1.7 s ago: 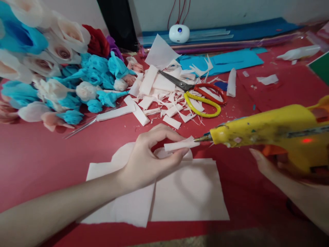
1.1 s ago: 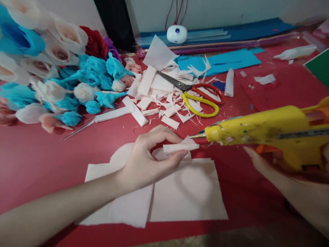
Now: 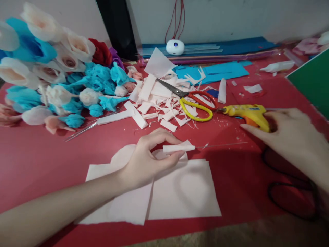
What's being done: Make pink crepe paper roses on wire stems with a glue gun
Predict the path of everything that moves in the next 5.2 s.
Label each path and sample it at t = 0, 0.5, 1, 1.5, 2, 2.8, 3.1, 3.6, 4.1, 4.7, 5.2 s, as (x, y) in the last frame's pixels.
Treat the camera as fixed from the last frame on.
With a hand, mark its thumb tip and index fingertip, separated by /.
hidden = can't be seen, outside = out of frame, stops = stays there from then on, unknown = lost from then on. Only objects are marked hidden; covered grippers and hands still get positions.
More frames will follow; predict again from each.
pink paper rosebud on wire stem: (178, 148) (179, 149) (179, 149) (177, 149) (175, 146) (178, 145) (179, 151) (175, 138) (181, 143) stops
left hand: (180, 152)/(179, 148) (181, 153)/(180, 149) (180, 154)/(182, 151) (183, 152)/(182, 150) (182, 150)/(181, 147) (182, 149)/(182, 144) (184, 155)/(186, 149) (182, 150)/(178, 128) (185, 153)/(186, 157) (188, 154)/(188, 155) (187, 164)/(190, 167)
right hand: (245, 127)/(261, 119) (200, 136)/(198, 141) (191, 142)/(194, 147) (194, 145)/(193, 151) (196, 145)/(191, 150) (199, 138)/(196, 142) (190, 154)/(195, 159) (186, 149)/(197, 161) (185, 164)/(191, 160) (184, 164)/(209, 171) (184, 162)/(188, 174)

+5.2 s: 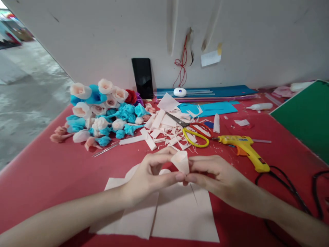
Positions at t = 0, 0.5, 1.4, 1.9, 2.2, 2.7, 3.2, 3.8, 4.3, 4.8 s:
pink paper rosebud on wire stem: (181, 163) (178, 165) (177, 158) (179, 157) (178, 156) (174, 152) (179, 153) (180, 170) (195, 178) (208, 156)
left hand: (184, 175)/(186, 179) (185, 179)/(184, 179) (181, 167)/(183, 161) (180, 166)/(183, 154) (181, 164)/(183, 149) (178, 159)/(177, 142) (181, 166)/(183, 154) (179, 171)/(188, 171) (178, 170)/(193, 158) (176, 165)/(174, 171)
right hand: (183, 175)/(186, 186) (184, 177)/(186, 190) (193, 156)/(190, 159) (183, 172)/(188, 187) (188, 161)/(189, 185) (196, 152)/(193, 156) (184, 166)/(187, 177) (188, 172)/(186, 174) (193, 165)/(182, 164) (199, 153)/(192, 149)

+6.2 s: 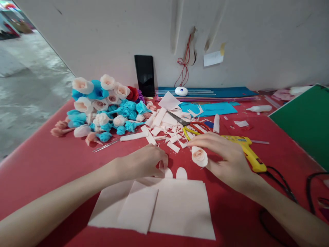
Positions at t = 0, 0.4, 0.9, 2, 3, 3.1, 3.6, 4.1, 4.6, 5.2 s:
pink paper rosebud on wire stem: (199, 156) (196, 158) (202, 162) (182, 163) (176, 159) (175, 160) (174, 160) (175, 155) (183, 153) (182, 155)
pink crepe paper petal: (165, 174) (165, 174) (164, 175) (179, 152) (182, 154) (182, 156) (181, 157) (181, 151) (189, 151) (189, 155)
left hand: (161, 172)/(164, 173) (162, 172)/(166, 172) (158, 171)/(161, 177) (176, 154)/(180, 151) (176, 164)/(186, 144) (176, 165)/(185, 144) (179, 167)/(185, 147) (182, 160)/(189, 149) (182, 167)/(186, 174) (185, 173)/(188, 182)
right hand: (196, 151)/(190, 148) (193, 152)/(190, 150) (198, 150)/(188, 147) (186, 164)/(178, 166) (186, 163)/(185, 174) (186, 164)/(185, 174) (183, 165)/(184, 174) (184, 166)/(188, 181) (187, 167)/(192, 190) (183, 170)/(182, 190)

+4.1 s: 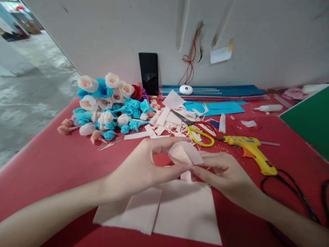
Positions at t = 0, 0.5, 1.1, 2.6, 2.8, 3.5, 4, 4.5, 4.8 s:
pink paper rosebud on wire stem: (181, 156) (190, 154) (188, 156) (185, 161) (185, 163) (181, 177) (180, 175) (180, 177) (178, 181)
pink crepe paper petal: (189, 152) (196, 153) (196, 157) (195, 163) (195, 164) (188, 172) (185, 176) (184, 178) (184, 183)
left hand: (189, 162)/(196, 150) (189, 169)/(194, 176) (192, 176)/(195, 185) (192, 175)/(195, 180) (191, 177)/(193, 178) (189, 181)/(195, 179) (191, 180)/(195, 176) (192, 190)/(192, 177) (191, 192)/(196, 178)
right hand: (190, 168)/(195, 183) (194, 169)/(199, 193) (190, 172)/(189, 193) (194, 179)/(196, 189) (190, 178)/(194, 187) (198, 183)/(214, 192) (199, 180)/(212, 190) (199, 183)/(200, 188) (202, 186)/(200, 190)

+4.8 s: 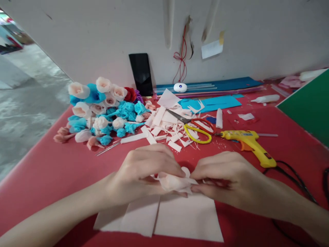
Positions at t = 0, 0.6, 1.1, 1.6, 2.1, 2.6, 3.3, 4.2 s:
pink paper rosebud on wire stem: (172, 182) (173, 187) (171, 184) (175, 186) stops
left hand: (184, 192)/(189, 178) (191, 197)/(194, 178) (186, 197)/(191, 176) (179, 189)/(196, 173) (176, 176)/(202, 171) (190, 189)/(198, 170) (191, 193)/(193, 188) (185, 193)/(189, 188)
right hand: (197, 185)/(196, 189) (194, 188)/(199, 192) (195, 189)/(198, 191) (199, 183)/(209, 191) (202, 185)/(228, 191) (200, 185)/(218, 193) (198, 189)/(204, 196) (200, 190)/(211, 198)

